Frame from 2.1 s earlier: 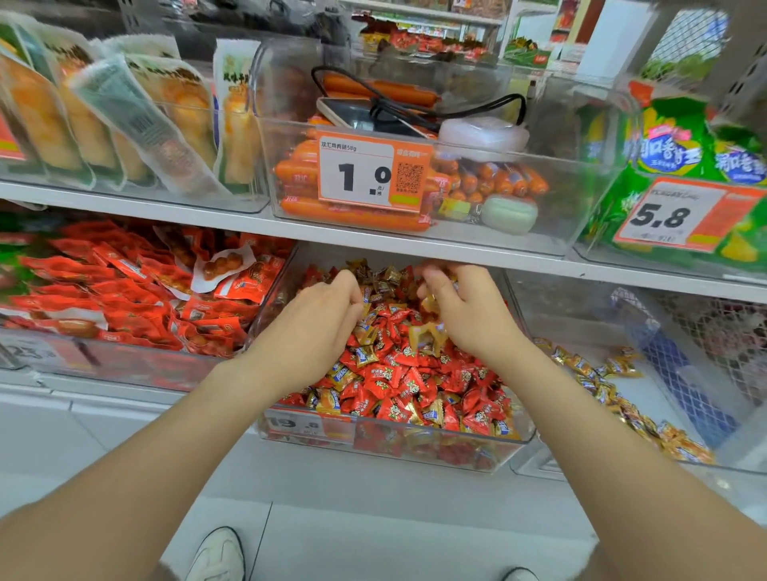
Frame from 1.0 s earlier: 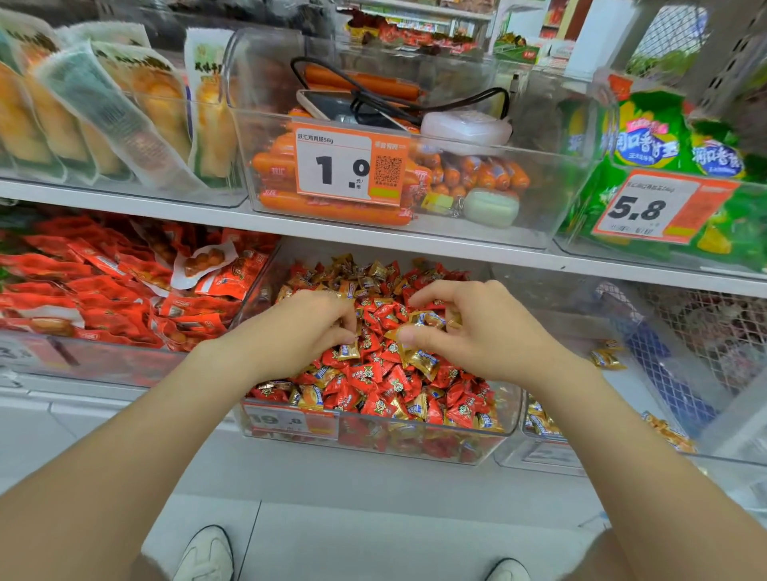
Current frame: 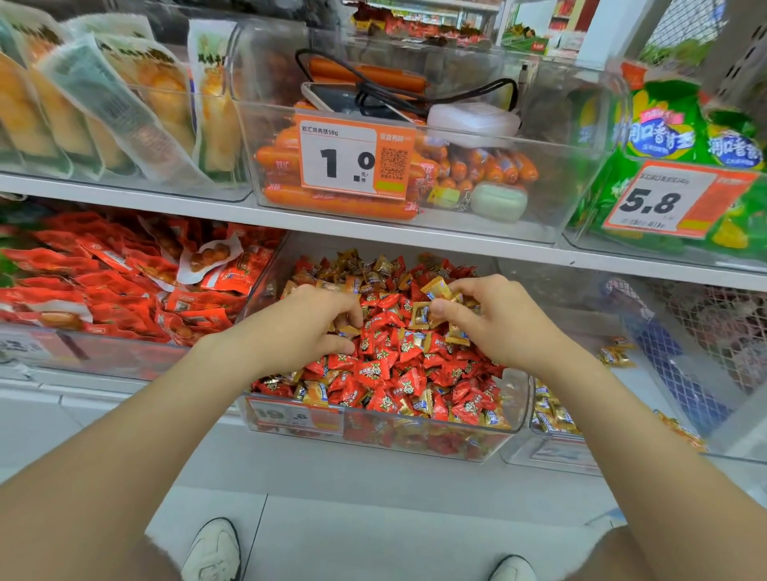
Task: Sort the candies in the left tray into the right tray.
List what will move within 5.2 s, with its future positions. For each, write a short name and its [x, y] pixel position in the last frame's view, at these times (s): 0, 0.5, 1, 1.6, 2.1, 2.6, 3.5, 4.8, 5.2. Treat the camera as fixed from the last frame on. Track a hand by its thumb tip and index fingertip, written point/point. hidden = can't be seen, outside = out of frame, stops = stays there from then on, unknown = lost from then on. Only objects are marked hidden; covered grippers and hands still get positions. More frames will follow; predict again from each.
handful of gold-wrapped candies: [440, 292] [438, 280] [580, 318] hidden hidden hidden hidden hidden hidden
handful of gold-wrapped candies: [345, 326] [341, 291] [419, 295] hidden hidden hidden hidden hidden hidden
left hand: [357, 347]/[359, 328] [339, 292]/[353, 291] [435, 312]/[441, 304] [629, 375]/[621, 378] [352, 320]/[341, 326] [314, 381]/[325, 340] [317, 358]/[323, 344] [341, 286]/[365, 281] [384, 318]/[385, 289]
right hand: [433, 300]/[441, 313] [433, 283]/[436, 299] [571, 323]/[575, 353] [629, 380]/[618, 354] [416, 365]/[394, 364] [314, 385]/[311, 356] [333, 303]/[321, 290] [429, 304]/[422, 288] [411, 337]/[412, 307]

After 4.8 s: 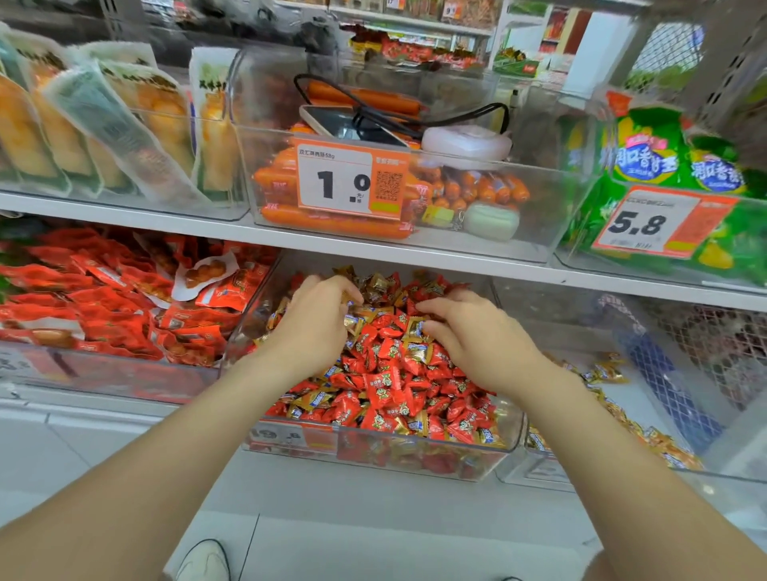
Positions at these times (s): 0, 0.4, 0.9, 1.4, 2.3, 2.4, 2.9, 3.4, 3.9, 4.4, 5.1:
handful of gold-wrapped candies: hidden hidden [453, 297] [452, 318] [393, 331] [393, 332] [523, 348] [630, 401] hidden hidden hidden
handful of gold-wrapped candies: hidden hidden [347, 308] [323, 301] [326, 350] [325, 342] [398, 345] [600, 394] hidden hidden hidden
left hand: [336, 303]/[360, 298] [379, 335]/[380, 305] [374, 317]/[366, 312] [367, 297]/[349, 302] [345, 373]/[341, 352] [349, 360]/[338, 345] [442, 350]/[424, 344] [618, 419]/[600, 368] [425, 315]/[416, 322] [314, 298]/[312, 305] [350, 256]/[350, 256]
right hand: [424, 321]/[416, 305] [406, 354]/[407, 324] [438, 299]/[446, 282] [446, 305]/[441, 323] [394, 336]/[378, 310] [392, 333]/[381, 316] [520, 334]/[531, 357] [629, 384]/[622, 397] [513, 353]/[495, 358] [371, 294]/[376, 284] [358, 307]/[351, 288]

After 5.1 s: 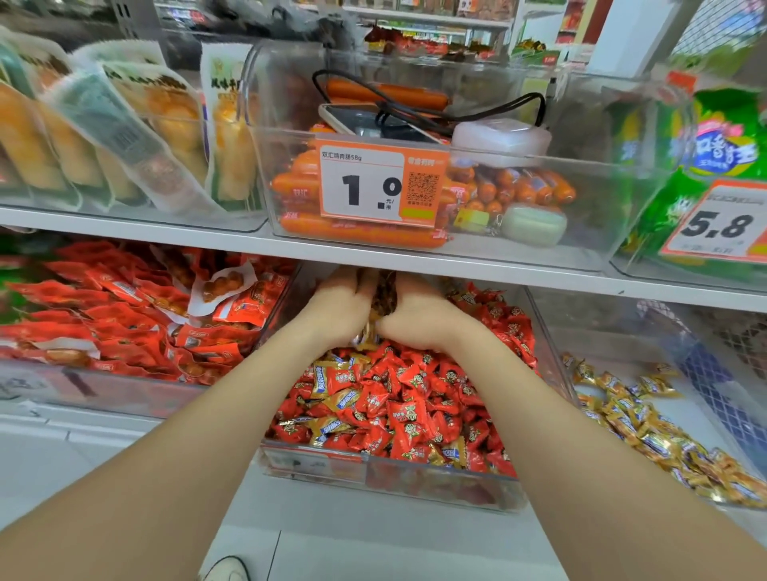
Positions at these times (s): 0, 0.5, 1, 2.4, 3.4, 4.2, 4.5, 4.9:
handful of gold-wrapped candies: hidden hidden hidden [364, 341] [369, 312] [403, 329] [433, 330] [671, 391]
handful of gold-wrapped candies: hidden hidden hidden hidden [493, 327] [490, 374] [530, 336] [680, 393]
left hand: [374, 265]/[374, 264] [406, 376]/[401, 313] [392, 390]/[397, 318] [394, 345]/[378, 339] [385, 305]/[384, 306] [423, 319]/[428, 325] [456, 322]/[462, 331] [694, 395]/[688, 398]
right hand: [384, 320]/[376, 299] [448, 361]/[415, 305] [386, 372]/[388, 309] [455, 327]/[461, 350] [490, 299]/[497, 344] [467, 379]/[482, 383] [527, 350]/[550, 376] [681, 415]/[694, 441]

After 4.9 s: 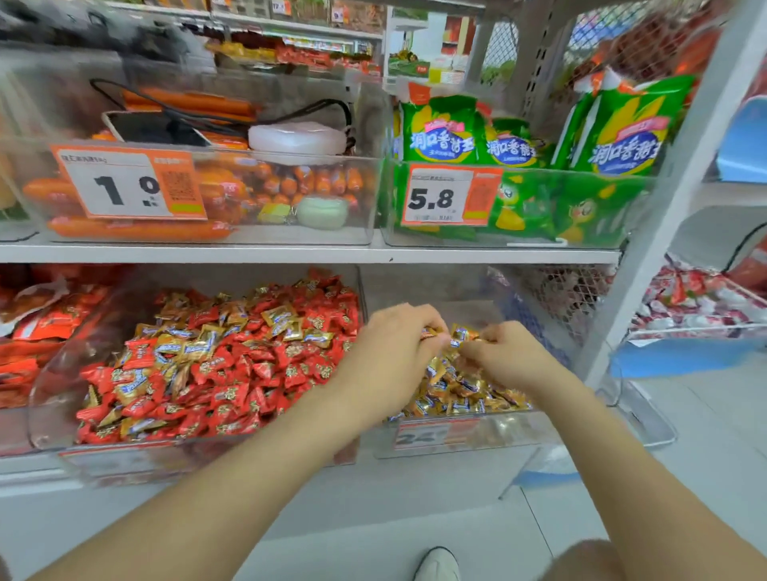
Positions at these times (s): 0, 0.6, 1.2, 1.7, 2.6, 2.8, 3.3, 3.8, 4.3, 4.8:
handful of gold-wrapped candies: hidden hidden hidden hidden [203, 340] [213, 346] [215, 343] [165, 313] [149, 331] [113, 372]
left hand: [443, 332]/[444, 336] [348, 341]/[348, 349] [164, 398]/[165, 366] [191, 385]/[215, 324] [208, 352]/[230, 322] [224, 358]/[239, 343] [224, 345]/[229, 345] [171, 312]/[155, 335] [140, 322]/[110, 364] [132, 374]/[137, 377]
right hand: [468, 354]/[474, 372] [422, 333]/[407, 329] [178, 413]/[182, 353] [285, 339]/[261, 310] [291, 290]/[271, 296] [285, 303]/[269, 297] [278, 330]/[293, 321] [300, 287]/[302, 319] [266, 373]/[292, 352] [185, 332]/[198, 348]

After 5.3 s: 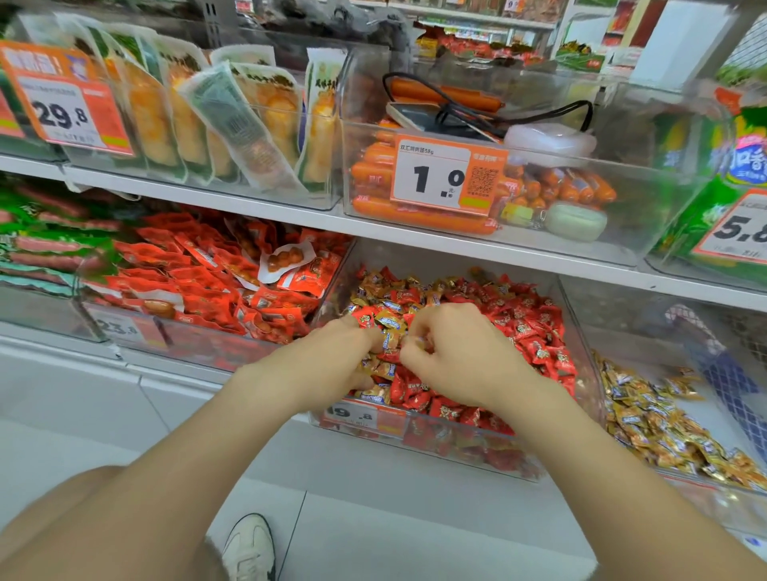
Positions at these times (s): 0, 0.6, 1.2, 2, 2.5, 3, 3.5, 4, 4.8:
handful of gold-wrapped candies: [366, 340] [369, 345] [457, 359] [610, 382] hidden hidden hidden hidden hidden
handful of gold-wrapped candies: [422, 343] [410, 324] [401, 310] [715, 365] hidden hidden hidden hidden hidden
left hand: [370, 381]/[377, 350] [368, 348]/[354, 347] [378, 352]/[368, 343] [622, 389]/[623, 390] [714, 416]/[704, 420] [473, 413]/[464, 353] [411, 340]/[423, 284] [456, 361]/[446, 314] [466, 369]/[453, 349]
right hand: [406, 343]/[425, 356] [379, 333]/[399, 313] [407, 310]/[400, 301] [700, 372]/[711, 395] [736, 401]/[707, 387] [510, 413]/[496, 342] [428, 344]/[427, 295] [471, 313]/[488, 294] [509, 414]/[492, 352]

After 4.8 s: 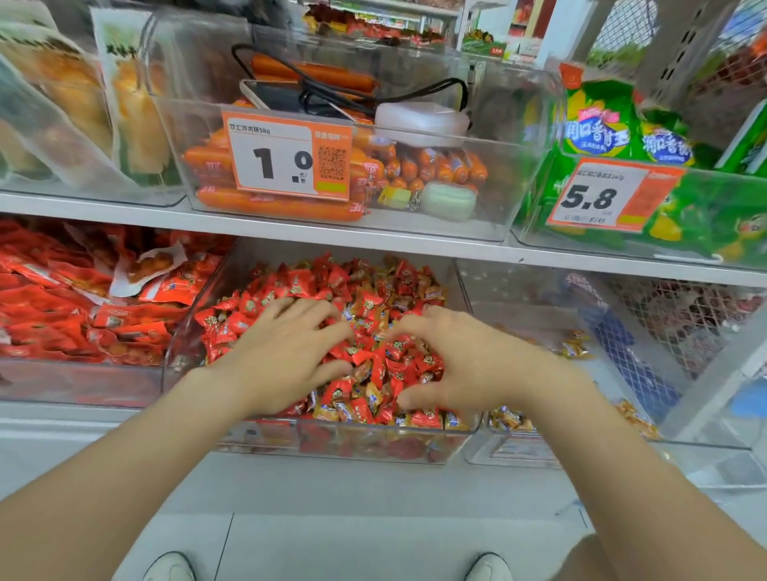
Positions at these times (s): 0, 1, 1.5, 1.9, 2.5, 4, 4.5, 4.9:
handful of gold-wrapped candies: hidden hidden [396, 364] [411, 325] [405, 330] [381, 336] [377, 333] [372, 329]
handful of gold-wrapped candies: hidden hidden hidden hidden [332, 393] [285, 310] [277, 327] [284, 349]
left hand: [355, 364]/[349, 343] [375, 386]/[368, 337] [383, 356]/[366, 352] [342, 355]/[321, 375] [333, 413]/[325, 399] [293, 315]/[299, 316] [300, 315]/[286, 343] [311, 367]/[284, 361]
right hand: [399, 405]/[384, 342] [390, 405]/[377, 357] [378, 384]/[386, 364] [398, 330]/[391, 315] [408, 321]/[380, 321] [385, 341]/[364, 347] [336, 391]/[339, 356] [356, 324]/[372, 350]

